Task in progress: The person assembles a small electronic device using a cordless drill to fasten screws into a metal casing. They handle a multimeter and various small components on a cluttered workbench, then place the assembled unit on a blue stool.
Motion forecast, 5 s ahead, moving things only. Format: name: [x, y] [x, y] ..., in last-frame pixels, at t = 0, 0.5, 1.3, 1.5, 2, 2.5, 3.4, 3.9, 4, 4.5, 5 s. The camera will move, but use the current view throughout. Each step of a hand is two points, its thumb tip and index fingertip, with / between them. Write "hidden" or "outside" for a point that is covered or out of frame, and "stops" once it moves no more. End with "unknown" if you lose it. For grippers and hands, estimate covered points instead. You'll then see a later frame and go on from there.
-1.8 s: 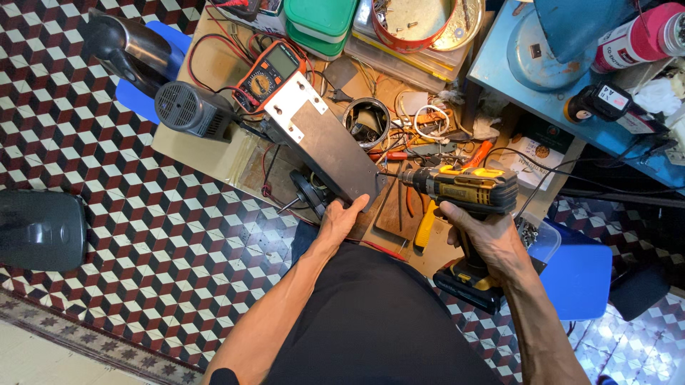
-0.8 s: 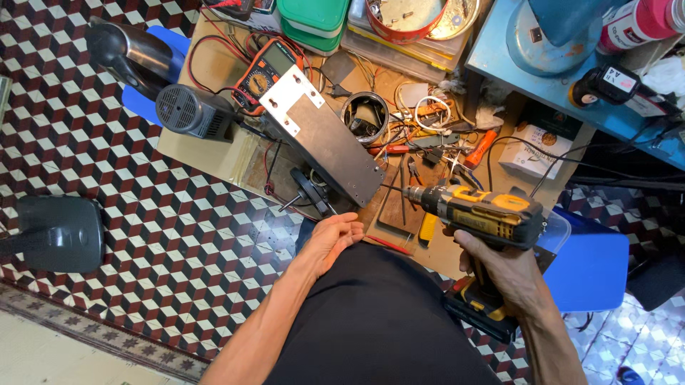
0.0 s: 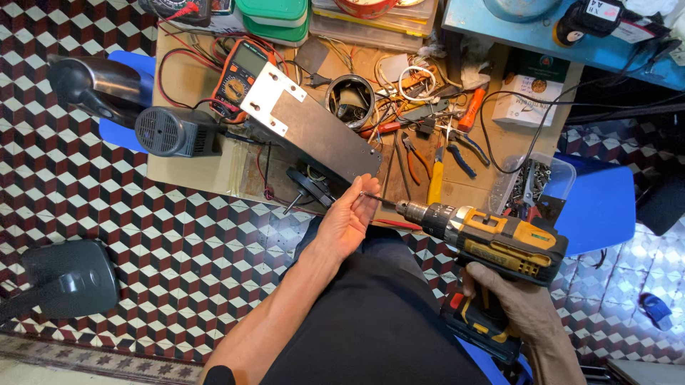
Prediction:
yellow and black cordless drill: [501, 248] [540, 227] [520, 212] [512, 203] [502, 186] [503, 181] [497, 176] [495, 175] [496, 174] [486, 192] [520, 145]
black casing with white metal bracket: [310, 128] [310, 128] [310, 128] [310, 128] [310, 128] [338, 112] stops
left hand: [356, 181]/[367, 177] [390, 183]/[396, 177] [402, 180]/[406, 173] [398, 178]/[399, 172] [398, 193]/[388, 186] [395, 177]/[384, 170] [396, 177]/[384, 172] [396, 177]/[386, 172] [397, 177]/[386, 172] [393, 175]/[384, 171] [396, 156]/[375, 157]
right hand: [472, 266]/[467, 259] [520, 256]/[518, 237] [502, 235]/[496, 211] [493, 227]/[486, 202] [487, 215]/[485, 196] [482, 207]/[487, 206] [476, 202]/[482, 201] [476, 202]/[482, 200] [477, 201]/[482, 198] [481, 218]/[466, 165] [498, 169]/[498, 165]

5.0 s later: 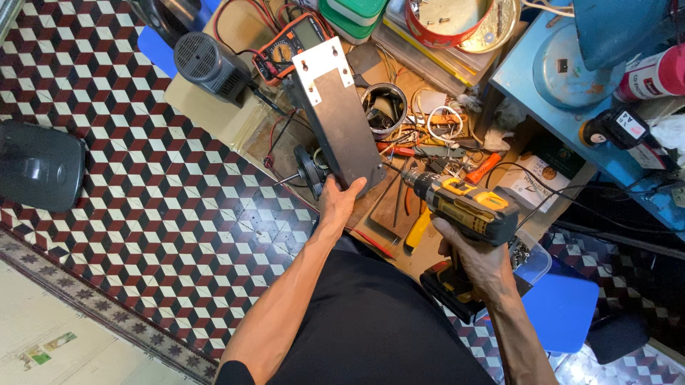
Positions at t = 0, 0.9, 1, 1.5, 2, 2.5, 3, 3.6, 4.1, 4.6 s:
yellow and black cordless drill: [468, 214] [475, 202] [475, 201] [476, 191] [481, 175] [482, 181] [483, 184] [477, 184] stops
right hand: [439, 227]/[444, 225] [442, 216]/[449, 218] [443, 215]/[448, 216] [445, 205]/[451, 198] [450, 195]/[448, 182] [446, 199]/[449, 199] [448, 196]/[453, 196] [444, 202]/[449, 202] stops

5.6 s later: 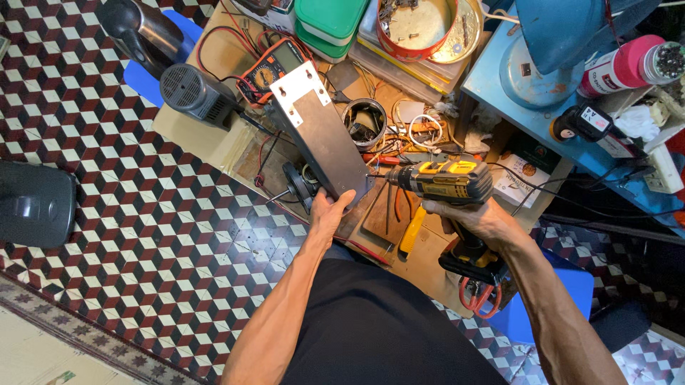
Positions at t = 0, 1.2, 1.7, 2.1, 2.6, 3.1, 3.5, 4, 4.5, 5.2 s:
yellow and black cordless drill: [449, 187] [468, 211] [445, 208] [428, 226] stops
black casing with white metal bracket: [319, 136] [325, 134] [312, 130] [251, 90] [248, 66] [343, 172] [376, 154] [401, 152] [398, 149] [408, 141]
left hand: [351, 192]/[343, 185] [348, 189]/[340, 186] [254, 175]/[252, 169] [202, 142]/[207, 138] [171, 91]/[184, 86] [263, 62]/[289, 21] [336, 83]/[348, 39] [380, 83]/[394, 33] [380, 81]/[393, 51] [371, 112]/[388, 79]
right hand: [424, 208]/[428, 200] [444, 220]/[444, 215] [437, 218]/[457, 216] [207, 94]/[250, 40] [207, 75]/[274, 29] [352, 204]/[362, 193] [361, 190]/[363, 189] [390, 189]/[388, 192] [391, 186]/[393, 183] [408, 164]/[424, 153]

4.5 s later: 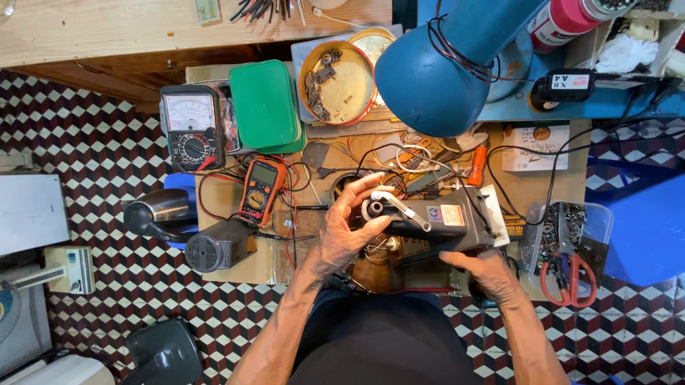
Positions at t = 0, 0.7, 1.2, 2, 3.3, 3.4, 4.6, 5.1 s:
black casing with white metal bracket: [433, 221] [439, 214] [435, 207] [411, 209] [361, 269] [360, 270] [366, 254] [368, 263]
left hand: [388, 219]/[382, 176] [397, 256]/[393, 205] [380, 233]/[380, 213] [353, 243]/[348, 218] [278, 273]/[287, 246] [278, 272]/[287, 247] [295, 223]/[317, 198] [298, 232]/[322, 204]
right hand: [447, 258]/[447, 245] [452, 236]/[460, 211] [448, 231]/[456, 204] [428, 233]/[440, 204] [374, 316]/[406, 273] [372, 320]/[404, 276] [377, 322]/[400, 277] [386, 329]/[401, 288]

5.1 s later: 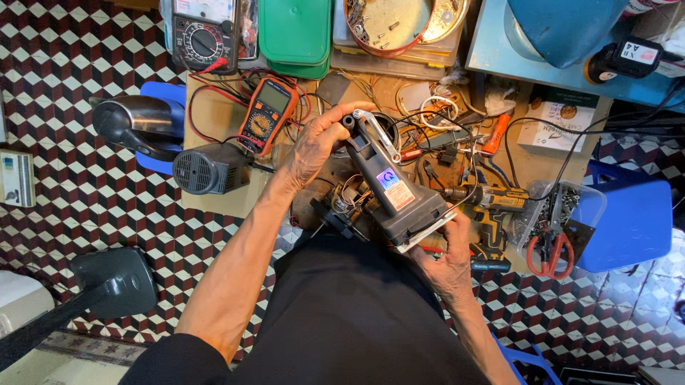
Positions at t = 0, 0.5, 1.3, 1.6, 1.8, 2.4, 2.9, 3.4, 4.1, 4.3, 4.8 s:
black casing with white metal bracket: [394, 186] [397, 188] [392, 190] [392, 190] [392, 190] [392, 189] [392, 189] [390, 190] [391, 208] stops
left hand: [342, 134]/[371, 110] [345, 137]/[373, 113] [342, 135]/[373, 114] [341, 135]/[373, 113] [342, 135]/[373, 113] [344, 133]/[374, 110] [343, 134]/[372, 111] [342, 135]/[370, 111] [356, 150]/[386, 127] [367, 152]/[400, 135] [376, 146]/[405, 129]
right hand: [405, 248]/[429, 210] [410, 250]/[431, 214] [408, 250]/[428, 219] [408, 250]/[427, 217] [408, 251]/[426, 218] [408, 250]/[425, 218] [408, 249]/[427, 217] [409, 250]/[425, 218] [430, 231]/[444, 199] [394, 235]/[402, 194] [403, 209]/[401, 196]

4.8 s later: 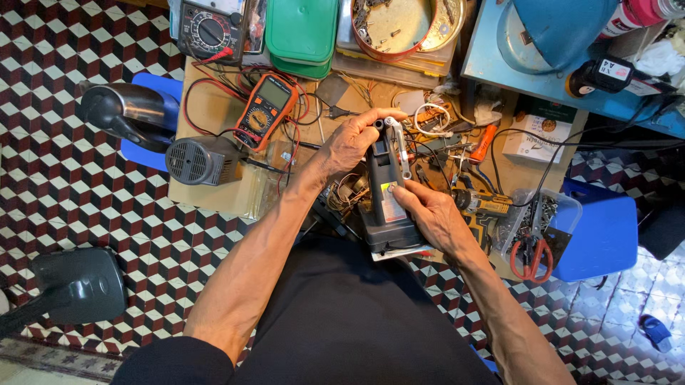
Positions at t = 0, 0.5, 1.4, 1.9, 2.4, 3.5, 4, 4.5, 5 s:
left hand: [377, 132]/[405, 117] [382, 138]/[412, 123] [387, 139]/[416, 126] [388, 139]/[418, 124] [388, 137]/[417, 123] stops
right hand: [400, 193]/[396, 184] [411, 195]/[399, 189] stops

